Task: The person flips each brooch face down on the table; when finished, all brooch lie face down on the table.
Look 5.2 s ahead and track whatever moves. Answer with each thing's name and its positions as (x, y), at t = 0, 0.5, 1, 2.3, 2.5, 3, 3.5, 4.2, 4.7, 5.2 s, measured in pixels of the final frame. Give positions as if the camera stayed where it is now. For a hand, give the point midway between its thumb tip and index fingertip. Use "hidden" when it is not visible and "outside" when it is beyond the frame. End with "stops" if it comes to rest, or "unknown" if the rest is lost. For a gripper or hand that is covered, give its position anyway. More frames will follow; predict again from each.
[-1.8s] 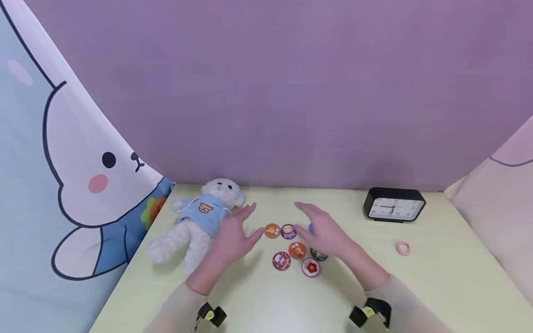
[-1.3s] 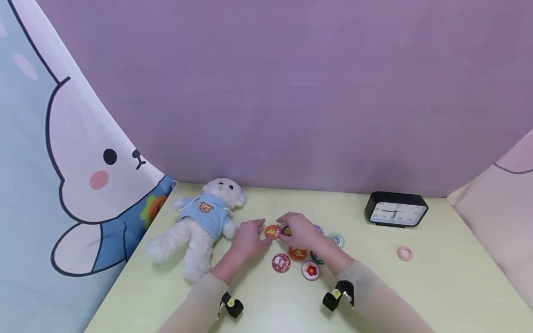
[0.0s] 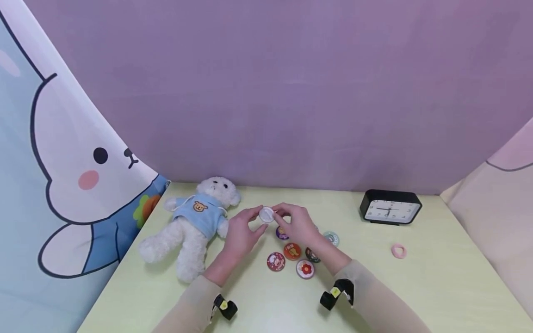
small orange cartoon brooch: (266, 215) (263, 219) (263, 227) hidden hidden hidden hidden hidden hidden hidden
purple cartoon brooch: (282, 233) hidden hidden (284, 232) (284, 232) (284, 227) (287, 217) (287, 221) (286, 227) (287, 228)
left hand: (263, 216) (259, 221) (260, 230) (276, 230) (279, 234) (280, 227) (282, 218) (282, 223) (282, 230) (283, 229)
right hand: (269, 214) (264, 220) (263, 228) (284, 230) (286, 234) (286, 231) (289, 214) (287, 223) (285, 230) (295, 224)

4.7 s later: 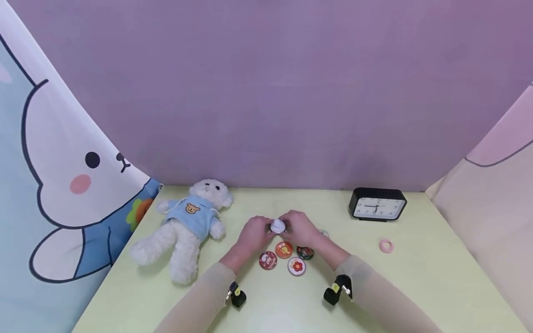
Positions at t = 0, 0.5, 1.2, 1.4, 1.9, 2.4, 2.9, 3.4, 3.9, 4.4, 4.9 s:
left hand: (274, 229) (275, 228) (295, 232) (296, 234) (295, 234) (297, 223) (300, 219) (299, 227) (298, 231) (297, 230) (313, 235)
right hand: (277, 229) (286, 223) (305, 230) (305, 231) (302, 233) (302, 224) (305, 214) (302, 225) (301, 229) (300, 229) (323, 228)

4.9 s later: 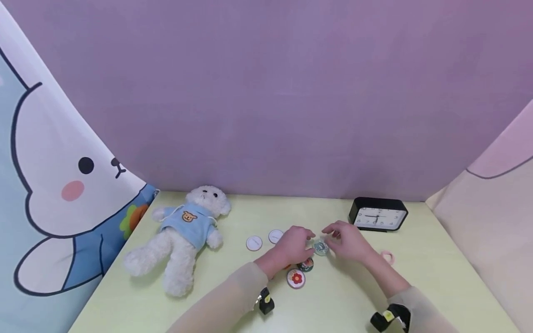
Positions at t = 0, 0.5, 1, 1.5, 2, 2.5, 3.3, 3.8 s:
pale teal brooch: (321, 247) (319, 247) (322, 230) (323, 229) (320, 240) (319, 246) stops
left hand: (312, 244) (314, 248) (316, 229) (319, 231) (318, 243) (316, 248) (314, 246) (297, 260)
right hand: (323, 237) (322, 249) (326, 232) (325, 226) (321, 242) (320, 248) (322, 247) (309, 263)

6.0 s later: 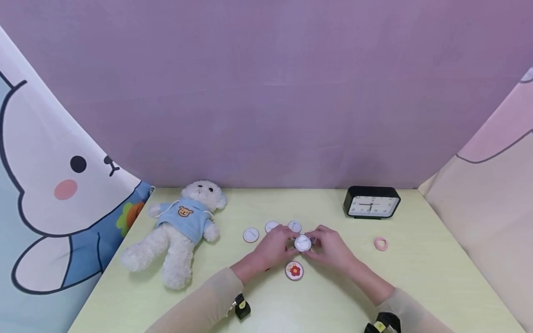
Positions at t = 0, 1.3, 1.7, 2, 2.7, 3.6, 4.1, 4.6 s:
left hand: (300, 246) (280, 245) (276, 255) (273, 256) (277, 240) (279, 244) (278, 245) (277, 247)
right hand: (303, 246) (293, 245) (282, 250) (282, 252) (280, 244) (281, 242) (279, 245) (280, 248)

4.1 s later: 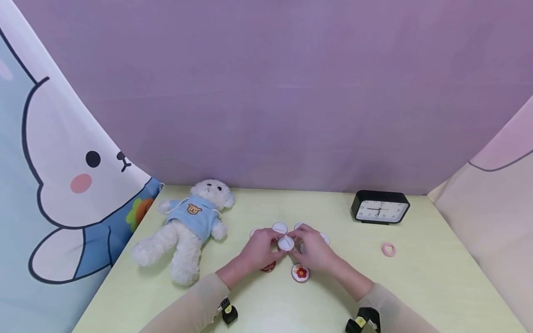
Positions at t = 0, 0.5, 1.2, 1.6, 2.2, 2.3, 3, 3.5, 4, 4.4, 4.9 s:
dark red cartoon brooch: (267, 265) (267, 265) (267, 265) (268, 263) (268, 246) (269, 243) (266, 246) (266, 254) (264, 255) (263, 255) hidden
left hand: (285, 246) (283, 249) (260, 266) (263, 264) (260, 246) (260, 243) (261, 248) (262, 257) (260, 259) (259, 257) (287, 270)
right hand: (286, 246) (286, 249) (274, 263) (269, 266) (272, 251) (272, 248) (269, 247) (267, 256) (264, 257) (271, 254) (306, 261)

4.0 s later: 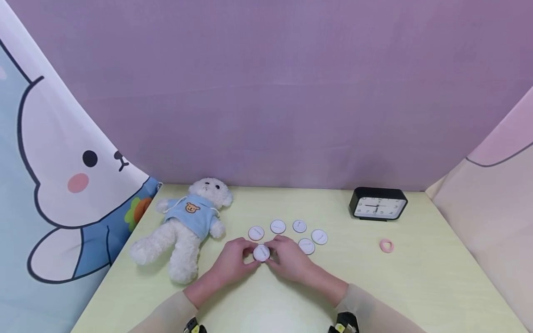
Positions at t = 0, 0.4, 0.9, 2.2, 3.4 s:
white brooch with red flower: (298, 272) (298, 272) (298, 272) (294, 261) (293, 246)
left hand: (258, 257) (257, 255) (285, 268) (290, 259) (288, 249)
right hand: (262, 255) (269, 251) (304, 259) (298, 269) (296, 249)

